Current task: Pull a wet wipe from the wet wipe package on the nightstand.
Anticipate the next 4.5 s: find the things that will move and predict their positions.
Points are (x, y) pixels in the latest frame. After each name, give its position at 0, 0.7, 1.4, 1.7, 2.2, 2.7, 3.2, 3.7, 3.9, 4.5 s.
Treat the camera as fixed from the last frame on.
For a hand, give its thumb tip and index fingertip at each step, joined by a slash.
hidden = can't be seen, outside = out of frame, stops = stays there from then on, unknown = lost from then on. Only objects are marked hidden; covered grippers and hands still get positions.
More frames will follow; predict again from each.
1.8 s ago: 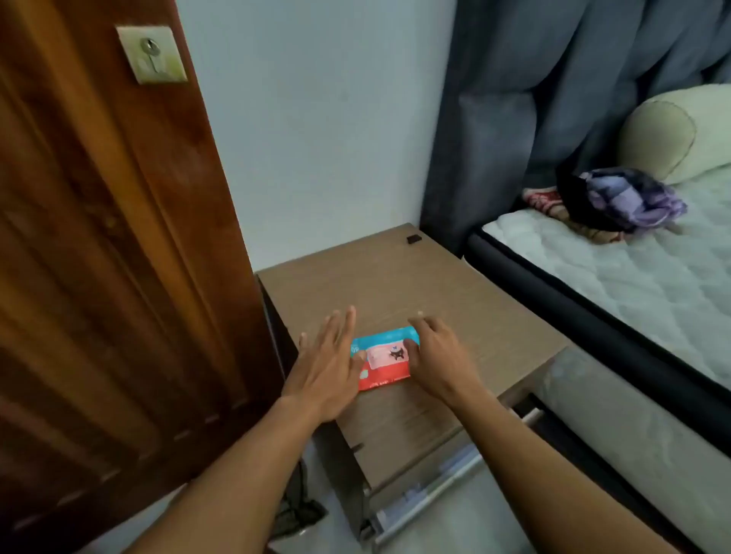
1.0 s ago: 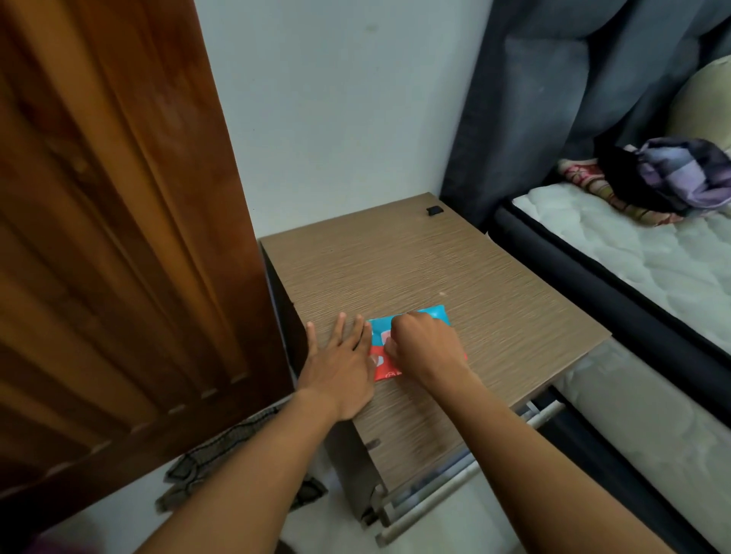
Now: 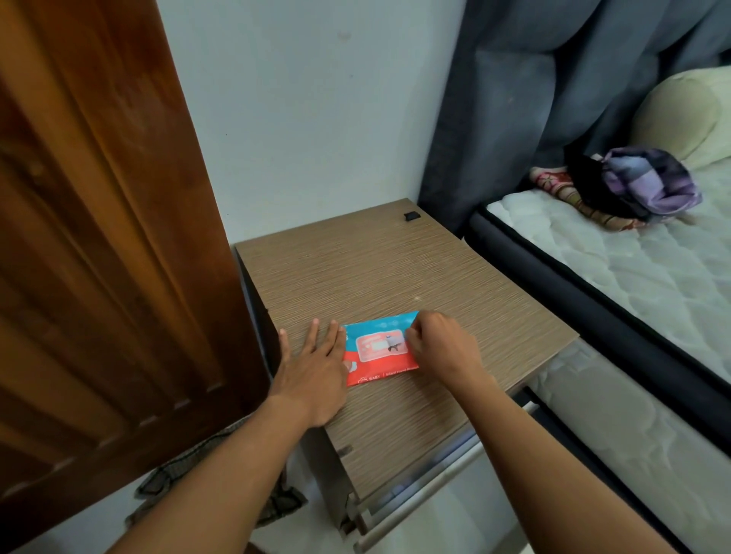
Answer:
white wet wipe: hidden hidden hidden hidden (388, 333) (381, 329) (382, 331) (378, 331) (374, 322) (411, 293)
right hand: (415, 325)/(419, 332) (380, 337)/(383, 339) (379, 330)/(381, 333) (388, 328)/(390, 332) (377, 330)/(376, 327) (390, 310)/(387, 313) (385, 320)/(372, 312) (374, 312)/(374, 313) (378, 294)/(379, 301) (424, 259)/(417, 257)

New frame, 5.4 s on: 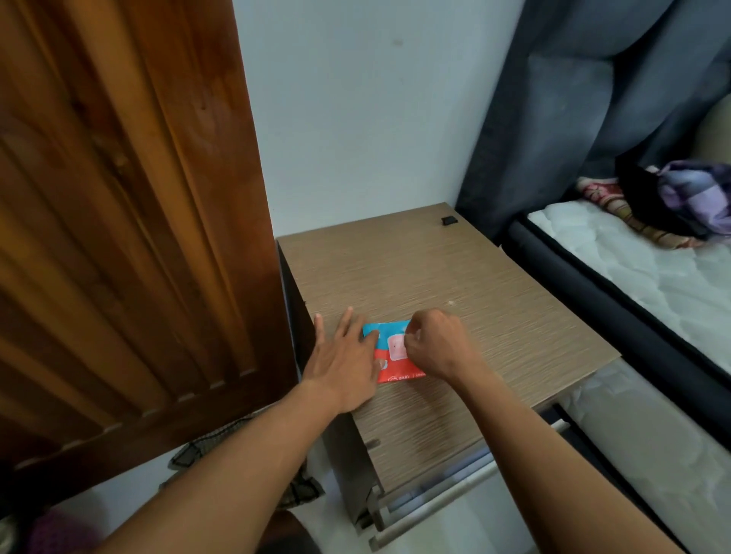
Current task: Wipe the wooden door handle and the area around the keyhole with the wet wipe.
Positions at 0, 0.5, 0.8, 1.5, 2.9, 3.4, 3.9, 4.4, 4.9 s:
white wet wipe: (419, 279) (397, 268) (306, 122) hidden outside outside outside outside outside
left hand: (386, 358)/(378, 324) (393, 309)/(383, 263) (300, 130)/(318, 139) unknown
right hand: (410, 336)/(411, 333) (424, 239)/(410, 236) (347, 51)/(346, 44) unknown

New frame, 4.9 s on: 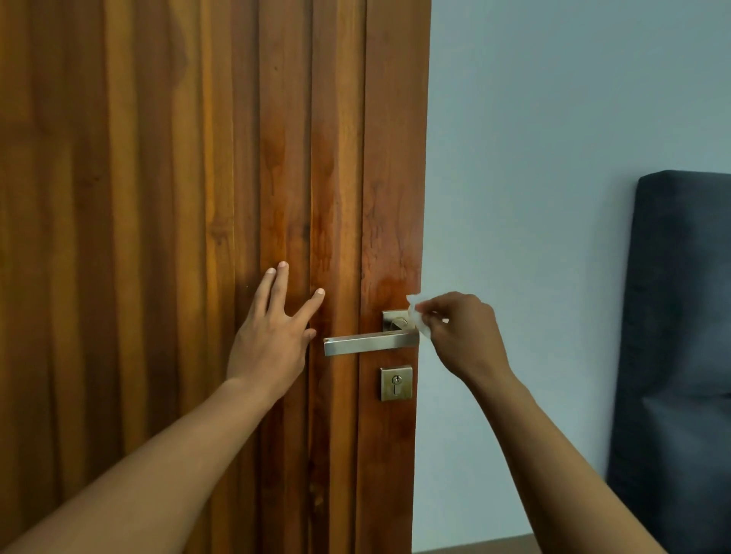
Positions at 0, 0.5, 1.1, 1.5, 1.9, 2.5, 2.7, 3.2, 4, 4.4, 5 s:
white wet wipe: (418, 314) (317, 338) (350, 344) (385, 335) (412, 326) (384, 320) (384, 319) (398, 316) (392, 353) (375, 358) (412, 334)
right hand: (425, 308)/(418, 305) (329, 351)/(311, 329) (363, 360)/(340, 329) (400, 346)/(371, 325) (422, 320)/(405, 316) (392, 315)/(385, 313) (391, 318)/(385, 315) (402, 330)/(394, 318) (405, 345)/(396, 341) (389, 343)/(389, 338) (416, 329)/(414, 322)

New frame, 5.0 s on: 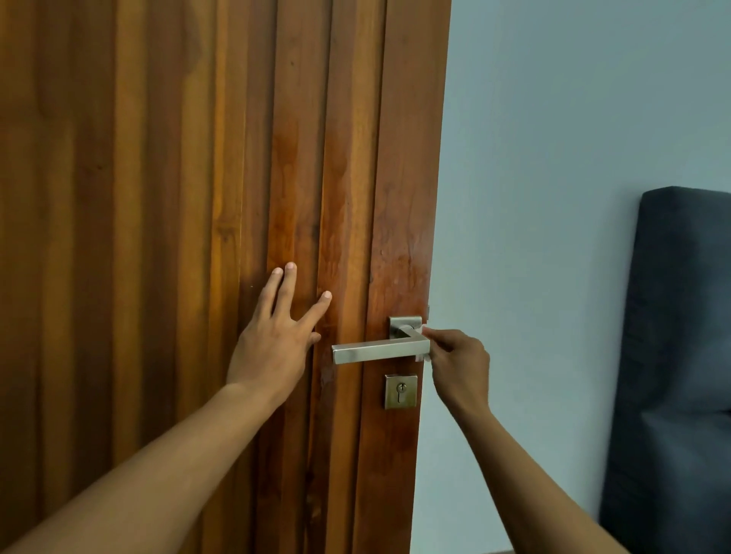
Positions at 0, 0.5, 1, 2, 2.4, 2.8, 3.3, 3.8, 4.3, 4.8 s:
white wet wipe: (420, 340) (387, 329) (403, 320) (418, 209) (386, 174) (373, 213) (418, 202) (370, 238) (420, 239) (410, 238)
left hand: (313, 330)/(323, 287) (313, 330)/(324, 285) (312, 331)/(323, 286) (310, 347)/(321, 296) (310, 346)/(321, 294) (311, 348)/(321, 293) (310, 343)/(322, 292) (311, 343)/(321, 291) (312, 341)/(321, 293) (313, 337)/(325, 290)
right hand: (425, 335)/(422, 328) (387, 319)/(389, 319) (408, 319)/(406, 322) (433, 201)/(425, 208) (387, 182)/(385, 177) (379, 232)/(374, 211) (426, 205)/(420, 205) (377, 257)/(372, 237) (423, 246)/(421, 237) (420, 242)/(412, 239)

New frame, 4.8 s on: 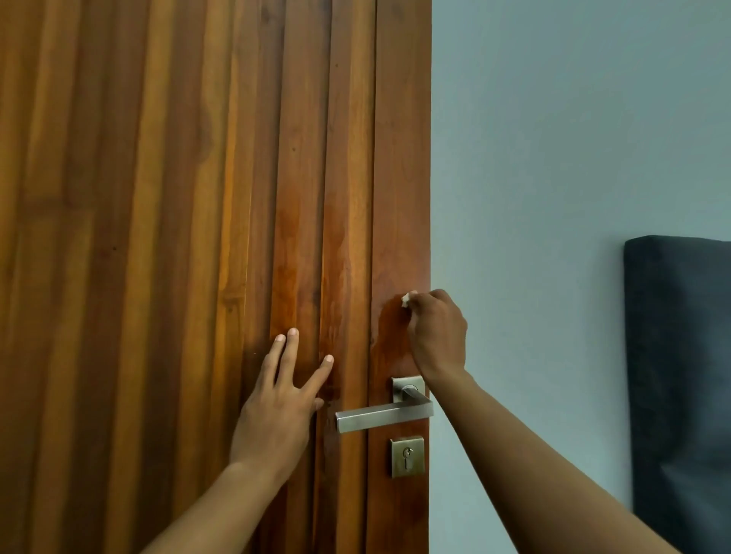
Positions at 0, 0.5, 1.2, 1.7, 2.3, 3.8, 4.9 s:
white wet wipe: (408, 299) (384, 327) (370, 343) (400, 346) (413, 365) (411, 431) (413, 422)
right hand: (417, 303)/(409, 300) (385, 342)/(384, 325) (374, 352)/(371, 340) (408, 344)/(402, 345) (421, 362)/(413, 363) (423, 415)/(420, 412) (418, 453)/(416, 429)

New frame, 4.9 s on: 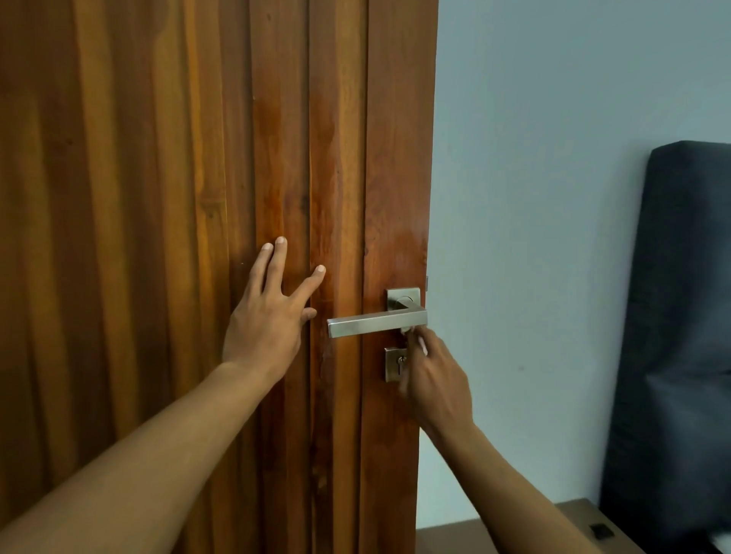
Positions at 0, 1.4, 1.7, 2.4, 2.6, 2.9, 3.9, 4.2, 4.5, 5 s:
white wet wipe: (408, 332) (423, 301) (417, 297) (376, 349) (380, 355) (382, 374) (401, 345) (404, 340) (412, 361) (419, 363)
right hand: (411, 360)/(410, 339) (421, 317)/(414, 302) (415, 320)/(411, 306) (380, 358)/(377, 342) (383, 386)/(384, 365) (387, 406)/(386, 379) (405, 367)/(400, 348) (405, 344)/(401, 336) (418, 369)/(410, 362) (420, 376)/(414, 365)

